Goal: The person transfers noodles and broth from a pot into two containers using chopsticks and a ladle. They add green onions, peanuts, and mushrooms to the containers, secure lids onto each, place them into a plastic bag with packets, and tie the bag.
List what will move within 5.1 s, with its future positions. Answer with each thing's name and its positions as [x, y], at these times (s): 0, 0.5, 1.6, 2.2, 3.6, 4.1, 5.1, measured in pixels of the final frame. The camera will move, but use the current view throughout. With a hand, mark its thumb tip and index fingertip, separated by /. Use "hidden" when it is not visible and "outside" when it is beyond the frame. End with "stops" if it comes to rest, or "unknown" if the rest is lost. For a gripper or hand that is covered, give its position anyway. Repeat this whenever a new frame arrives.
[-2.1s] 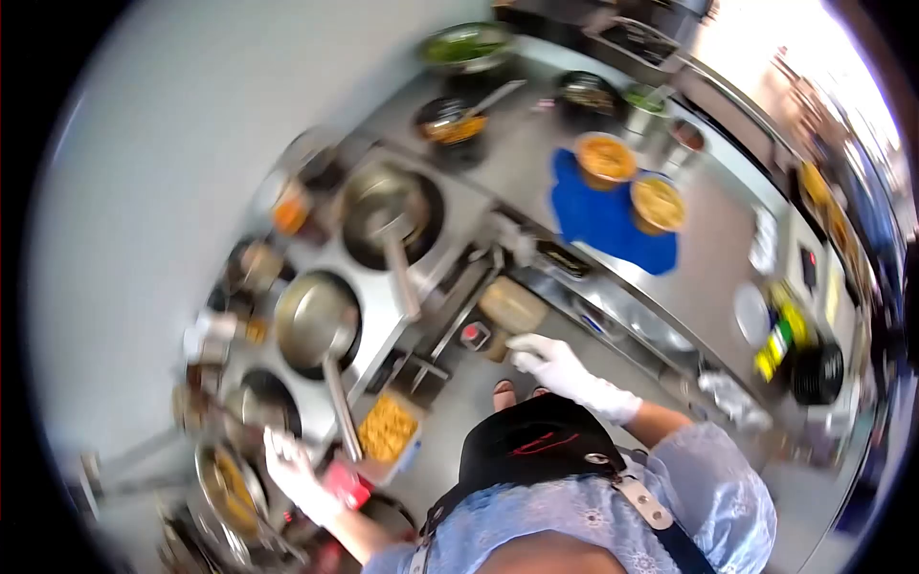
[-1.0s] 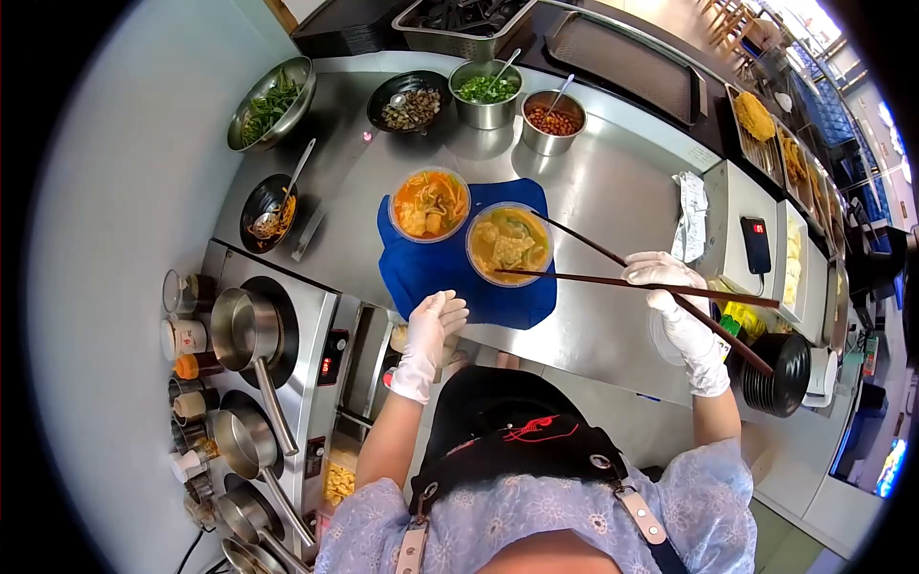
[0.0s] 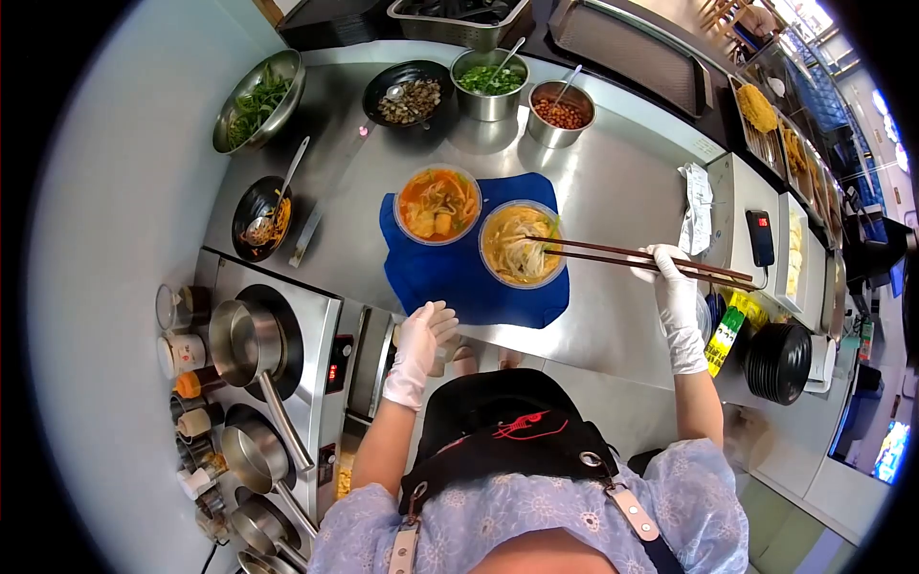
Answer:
long brown chopsticks: [642, 261] [671, 262] [528, 216] [548, 188] [540, 185] [253, 374] [255, 353]
left hand: [427, 302]/[442, 305] [413, 314]/[430, 317] [367, 339]/[383, 340] [380, 335]/[397, 337] [401, 374]/[417, 371] [373, 446]/[384, 441] [499, 140]/[495, 144]
right hand: [658, 251]/[650, 251] [677, 243]/[669, 244] [480, 218]/[483, 214] [523, 177]/[521, 180] [573, 167]/[581, 168] [253, 392]/[242, 388] [588, 70]/[597, 75]

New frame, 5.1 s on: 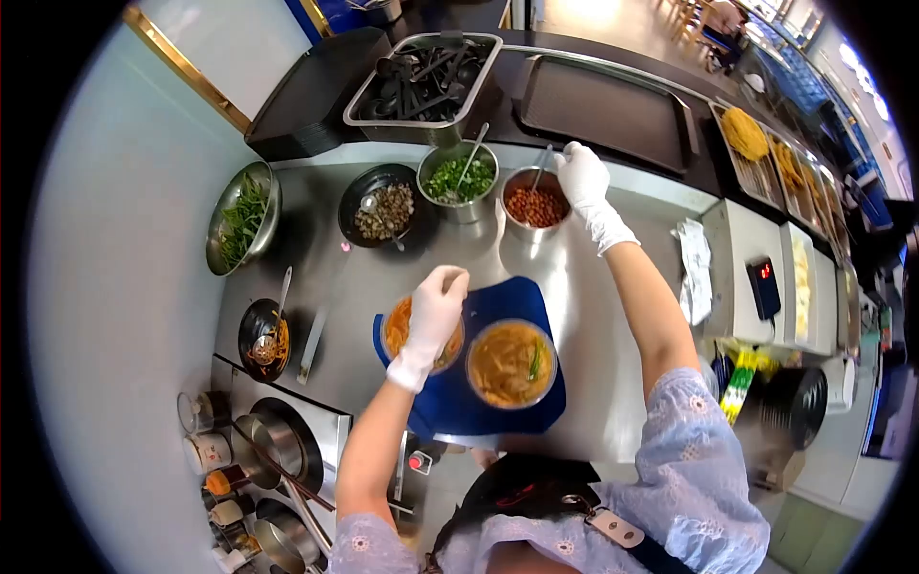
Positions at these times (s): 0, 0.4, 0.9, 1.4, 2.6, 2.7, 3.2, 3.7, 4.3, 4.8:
steel tin of green onions: [458, 179] [455, 180] [463, 229] [478, 246] [483, 259] [481, 256] [461, 247] [463, 243] [465, 208] [464, 182]
metal green onion spoon: [472, 154] [471, 161] [473, 216] [509, 249] [499, 271] [498, 273] [503, 253] [454, 317] [492, 172] [492, 172]
metal peanut spoon: [540, 169] [540, 169] [540, 169] [540, 169] [540, 169] [540, 169] [540, 169] [540, 169] [540, 169] [540, 197]
left hand: [466, 275]/[465, 275] [445, 196]/[436, 200] [439, 249]/[428, 242] [444, 269]/[432, 259] [441, 273]/[438, 262] [439, 271]/[434, 261] [422, 263]/[417, 253] [420, 254]/[416, 242] [436, 227]/[428, 221] [461, 212]/[462, 223]
right hand: [557, 155]/[567, 158] [472, 125]/[480, 129] [487, 204]/[481, 199] [527, 248]/[520, 246] [509, 289]/[502, 273] [500, 284]/[494, 271] [530, 241]/[521, 247] [483, 324]/[475, 317] [548, 175]/[560, 169] [543, 174]/[547, 175]

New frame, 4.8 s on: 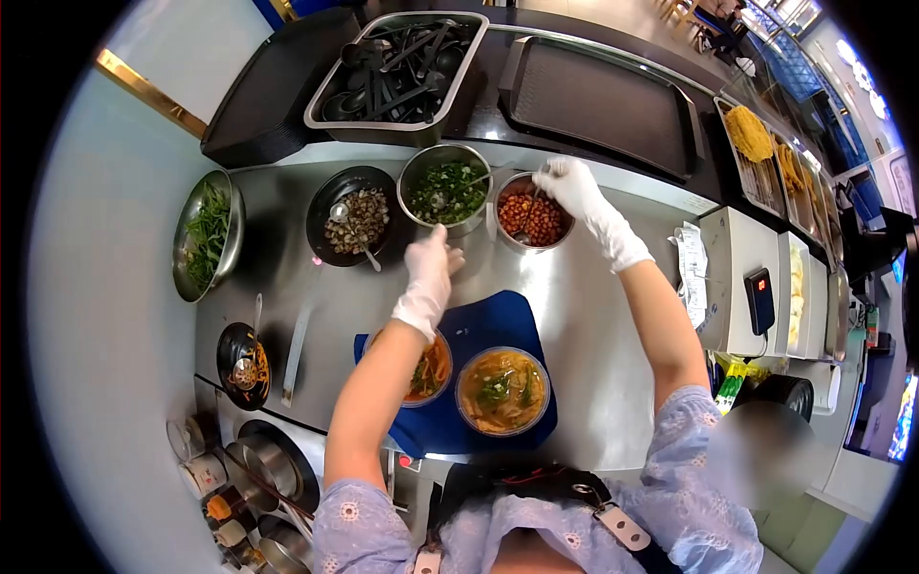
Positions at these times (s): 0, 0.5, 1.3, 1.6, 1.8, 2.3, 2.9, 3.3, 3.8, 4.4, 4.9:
steel tin of peanuts: [533, 212] [529, 233] [514, 302] [512, 306] [511, 305] [493, 298] [478, 291] [481, 291] [478, 288] [521, 262] [501, 248]
metal peanut spoon: [531, 205] [542, 245] [542, 318] [542, 391] [539, 335] [518, 304] [506, 297] [509, 291] [438, 361] [543, 254] [543, 254]
left hand: [443, 227]/[444, 238] [501, 251]/[493, 223] [476, 312]/[478, 282] [474, 316]/[476, 287] [471, 314]/[475, 285] [453, 304]/[457, 277] [440, 292]/[448, 265] [441, 291]/[449, 264] [437, 285]/[447, 257] [491, 269]/[492, 240] [336, 276]/[342, 281]
right hand: [536, 182]/[540, 182] [555, 254]/[550, 244] [600, 320]/[587, 322] [570, 428]/[564, 419] [566, 387]/[560, 372] [549, 309]/[539, 312] [532, 302]/[522, 305] [544, 293]/[531, 294] [475, 399]/[466, 386] [594, 252]/[626, 223] [363, 264]/[368, 272]

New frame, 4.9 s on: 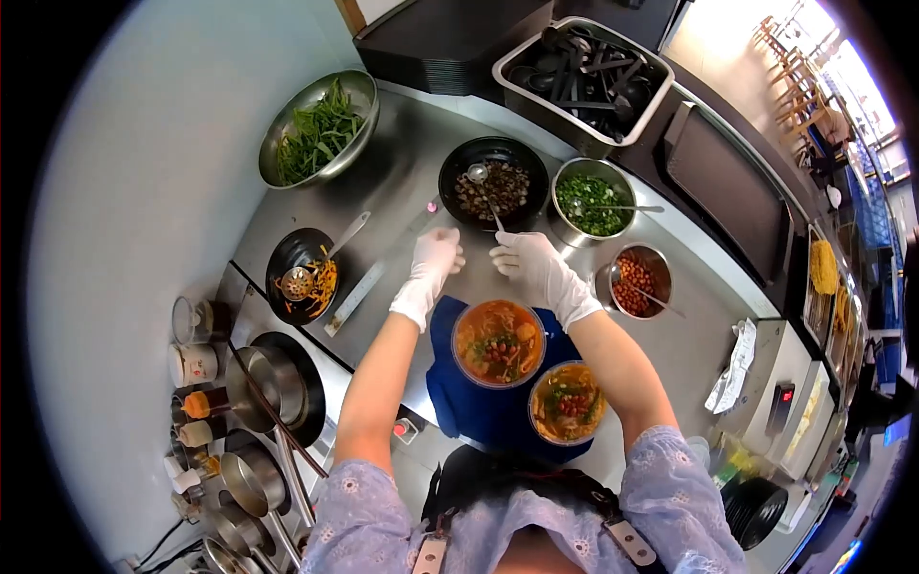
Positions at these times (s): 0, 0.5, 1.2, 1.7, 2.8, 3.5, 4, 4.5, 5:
metal mushroom spoon: [490, 202] [515, 223] [519, 229] [529, 280] [515, 237] [527, 236] [609, 399] [546, 246] [498, 227]
left hand: [462, 232]/[462, 239] [463, 217]/[466, 204] [459, 230]/[463, 220] [439, 236]/[437, 234] [462, 232]/[465, 226] [452, 237]/[449, 235] [432, 274]/[432, 264] [413, 329]/[416, 313] [465, 438]/[472, 439]
right hand: [500, 234]/[499, 243] [533, 252]/[538, 252] [544, 240]/[537, 247] [581, 304]/[570, 308] [539, 247]/[536, 252] [567, 251]/[560, 259] [647, 450]/[641, 446] [585, 299]/[577, 297] [654, 449]/[659, 440]

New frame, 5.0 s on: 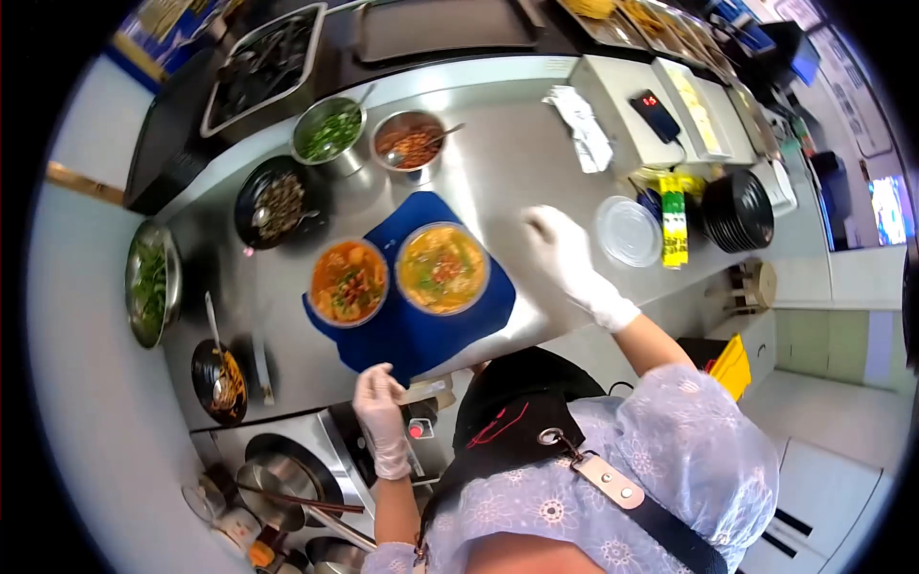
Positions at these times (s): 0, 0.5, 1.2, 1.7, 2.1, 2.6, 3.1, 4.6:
clear round plastic lid: [629, 231] [626, 225] [461, 248] [440, 267] [440, 266] [455, 273] stops
left hand: [379, 371]/[389, 368] [524, 326]/[529, 322] [444, 276]/[447, 273] [412, 306]/[402, 309] [411, 300]/[415, 299] [429, 309]/[433, 306] [406, 267]/[412, 269] [485, 306]/[488, 304]
right hand: [530, 228]/[525, 217] [664, 257]/[661, 250] [490, 222]/[484, 225] [463, 230]/[461, 232] [462, 232]/[460, 234] [474, 231]/[472, 235] [492, 310]/[440, 242] [486, 289]/[446, 239]

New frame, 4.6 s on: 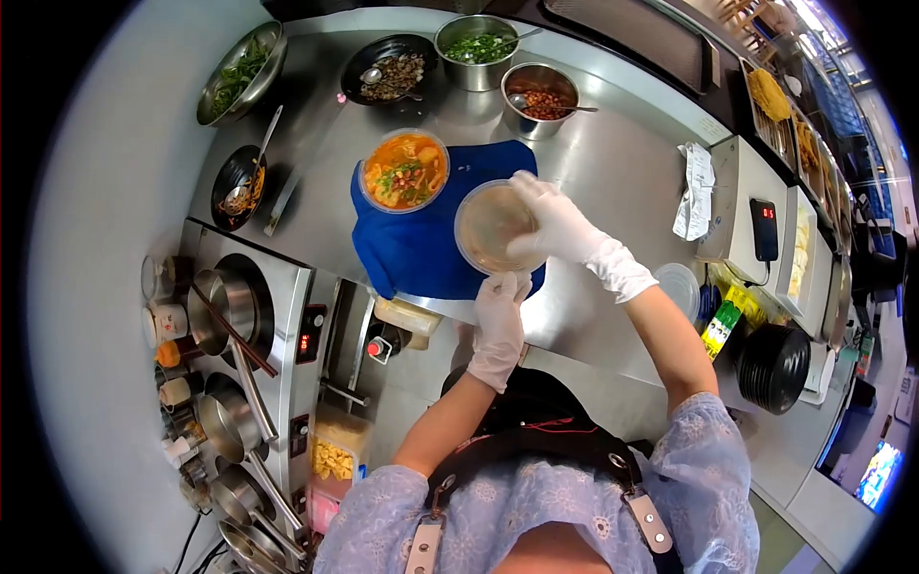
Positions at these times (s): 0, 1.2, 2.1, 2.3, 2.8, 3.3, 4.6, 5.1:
clear round plastic lid: [678, 293] [678, 293] [678, 293] [678, 293] [684, 303] [433, 202] [413, 175] [411, 177]
left hand: [509, 274]/[513, 274] [454, 215]/[459, 220] [535, 182]/[527, 186] [534, 189]/[525, 190] [630, 268]/[629, 259] [380, 200]/[389, 200] [389, 134]/[391, 143] [406, 126]/[404, 134]
right hand: [520, 259]/[516, 191] [551, 217]/[550, 225] [564, 205]/[563, 211] [648, 300]/[657, 297] [682, 339]/[686, 343] [478, 187]/[481, 189] [435, 139]/[435, 140] [424, 135]/[428, 137]

